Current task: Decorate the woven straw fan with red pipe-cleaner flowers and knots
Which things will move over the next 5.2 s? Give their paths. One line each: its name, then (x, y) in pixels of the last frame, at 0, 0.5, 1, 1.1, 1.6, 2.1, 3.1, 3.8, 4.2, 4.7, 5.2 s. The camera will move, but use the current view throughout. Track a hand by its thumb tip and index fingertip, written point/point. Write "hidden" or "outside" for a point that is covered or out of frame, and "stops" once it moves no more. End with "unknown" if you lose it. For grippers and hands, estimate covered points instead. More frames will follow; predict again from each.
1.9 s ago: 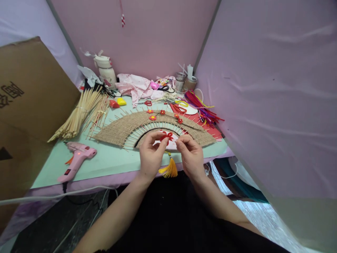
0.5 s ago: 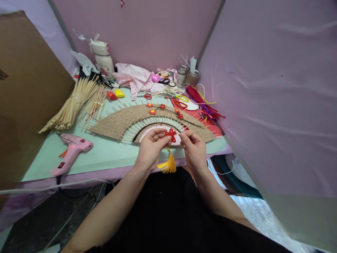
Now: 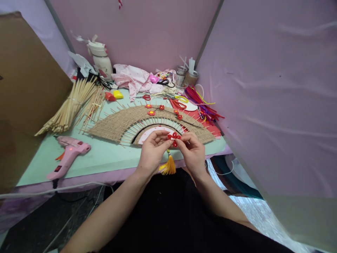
red pipe-cleaner flower: (174, 138) (173, 140) (172, 141) (173, 142) (173, 147) (174, 149) (168, 144) (167, 147) (169, 154) (173, 161) (172, 158)
left hand: (175, 141)/(169, 134) (174, 140)/(168, 133) (173, 139)/(169, 137) (173, 141)/(172, 138) (176, 147)/(172, 143) (175, 149)/(172, 146) (173, 144)/(170, 143) (169, 148)/(168, 145) (171, 154)/(171, 151) (175, 161)/(174, 158) (176, 157)/(173, 156)
right hand: (177, 140)/(179, 143) (175, 142)/(176, 145) (175, 140)/(175, 143) (176, 141)/(176, 145) (176, 144)/(177, 148) (175, 144)/(175, 147) (178, 151)/(170, 149) (181, 150)/(176, 144) (176, 160)/(170, 154) (180, 164)/(175, 163) (176, 154)/(178, 159)

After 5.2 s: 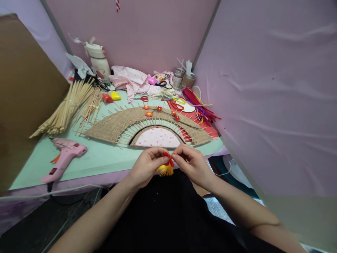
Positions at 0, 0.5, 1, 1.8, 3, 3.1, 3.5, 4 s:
red pipe-cleaner flower: (168, 159) (174, 166) (168, 160) (168, 161) (169, 163) (172, 167) (164, 154) (165, 155)
left hand: (172, 158)/(169, 157) (170, 166)/(176, 167) (170, 162)/(170, 158) (170, 161)/(169, 160) (171, 163)/(170, 162) (169, 165)/(172, 163) (167, 153)/(166, 152) (168, 155)/(166, 155)
right hand: (173, 155)/(175, 160) (171, 159)/(176, 163) (182, 162)/(176, 165) (171, 158)/(175, 164) (170, 160)/(174, 165) (170, 161)/(174, 166) (176, 153)/(170, 144) (173, 160)/(167, 157)

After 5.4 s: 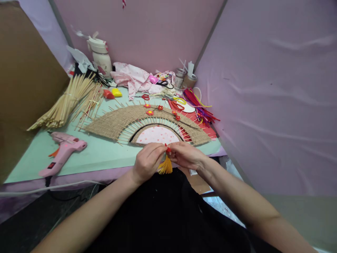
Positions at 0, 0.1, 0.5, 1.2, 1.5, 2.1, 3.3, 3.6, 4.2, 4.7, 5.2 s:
red pipe-cleaner flower: (168, 149) (165, 146) (162, 140) (163, 146) (164, 147) (164, 145) (165, 144) (163, 145) (166, 147) (166, 150) (166, 152)
left hand: (163, 151)/(168, 149) (162, 146)/(164, 144) (162, 142)/(160, 140) (166, 146)/(163, 146) (166, 147)/(163, 147) (166, 145)/(164, 144) (168, 145)/(166, 143) (168, 144)/(165, 144) (166, 147)/(165, 145) (166, 150)/(167, 148) (170, 151)/(168, 152)
right hand: (165, 147)/(170, 152) (166, 143)/(168, 149) (162, 142)/(164, 143) (166, 144)/(167, 148) (167, 146)/(167, 149) (167, 143)/(168, 145) (170, 142)/(169, 145) (169, 144)/(168, 147) (168, 143)/(170, 150) (170, 151)/(171, 155) (170, 153)/(171, 156)

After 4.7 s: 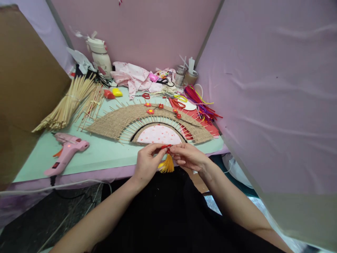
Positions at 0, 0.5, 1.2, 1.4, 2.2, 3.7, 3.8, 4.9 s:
red pipe-cleaner flower: (167, 148) (167, 151) (164, 151) (166, 155) (168, 157) (167, 160) (166, 161) (162, 149)
left hand: (167, 149)/(168, 147) (170, 150)/(169, 151) (168, 151)/(167, 151) (169, 155)/(169, 154) (167, 158)/(169, 157) (168, 158)/(169, 159) (167, 159)/(168, 161) (161, 148)/(162, 146)
right hand: (170, 149)/(171, 153) (170, 151)/(171, 154) (170, 150)/(168, 149) (171, 150)/(167, 148) (171, 155)/(171, 154) (169, 157)/(169, 158) (169, 158)/(169, 160) (164, 148)/(164, 148)

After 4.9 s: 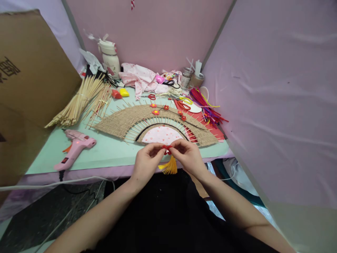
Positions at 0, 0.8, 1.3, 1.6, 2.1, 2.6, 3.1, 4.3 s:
red pipe-cleaner flower: (167, 150) (165, 161) (167, 159) (165, 152) (166, 147) (166, 151) (168, 150) (168, 146)
left hand: (166, 149)/(166, 147) (167, 159)/(165, 157) (166, 159)/(168, 158) (163, 153)/(165, 151) (166, 147)/(164, 146) (166, 150)/(165, 147) (167, 149)/(168, 146) (167, 144)/(168, 147)
right hand: (169, 149)/(169, 149) (175, 160)/(167, 158) (171, 157)/(172, 161) (167, 148)/(170, 155) (168, 145)/(168, 148) (168, 147)/(168, 149) (169, 144)/(169, 148) (170, 143)/(170, 146)

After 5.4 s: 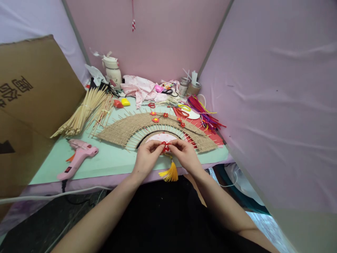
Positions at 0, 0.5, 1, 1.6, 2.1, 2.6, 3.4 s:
red pipe-cleaner flower: (165, 148) (167, 147) (166, 145) (170, 141) (160, 134) (166, 139) (173, 150)
left hand: (165, 145)/(164, 146) (167, 145)/(168, 146) (166, 143)/(165, 145) (163, 142)/(167, 137) (161, 138)/(163, 138) (164, 143)/(167, 141) (171, 153)/(173, 150)
right hand: (169, 146)/(167, 146) (171, 144)/(168, 146) (169, 144)/(167, 145) (172, 140)/(173, 142) (164, 143)/(163, 134) (163, 144)/(160, 135) (162, 159)/(156, 142)

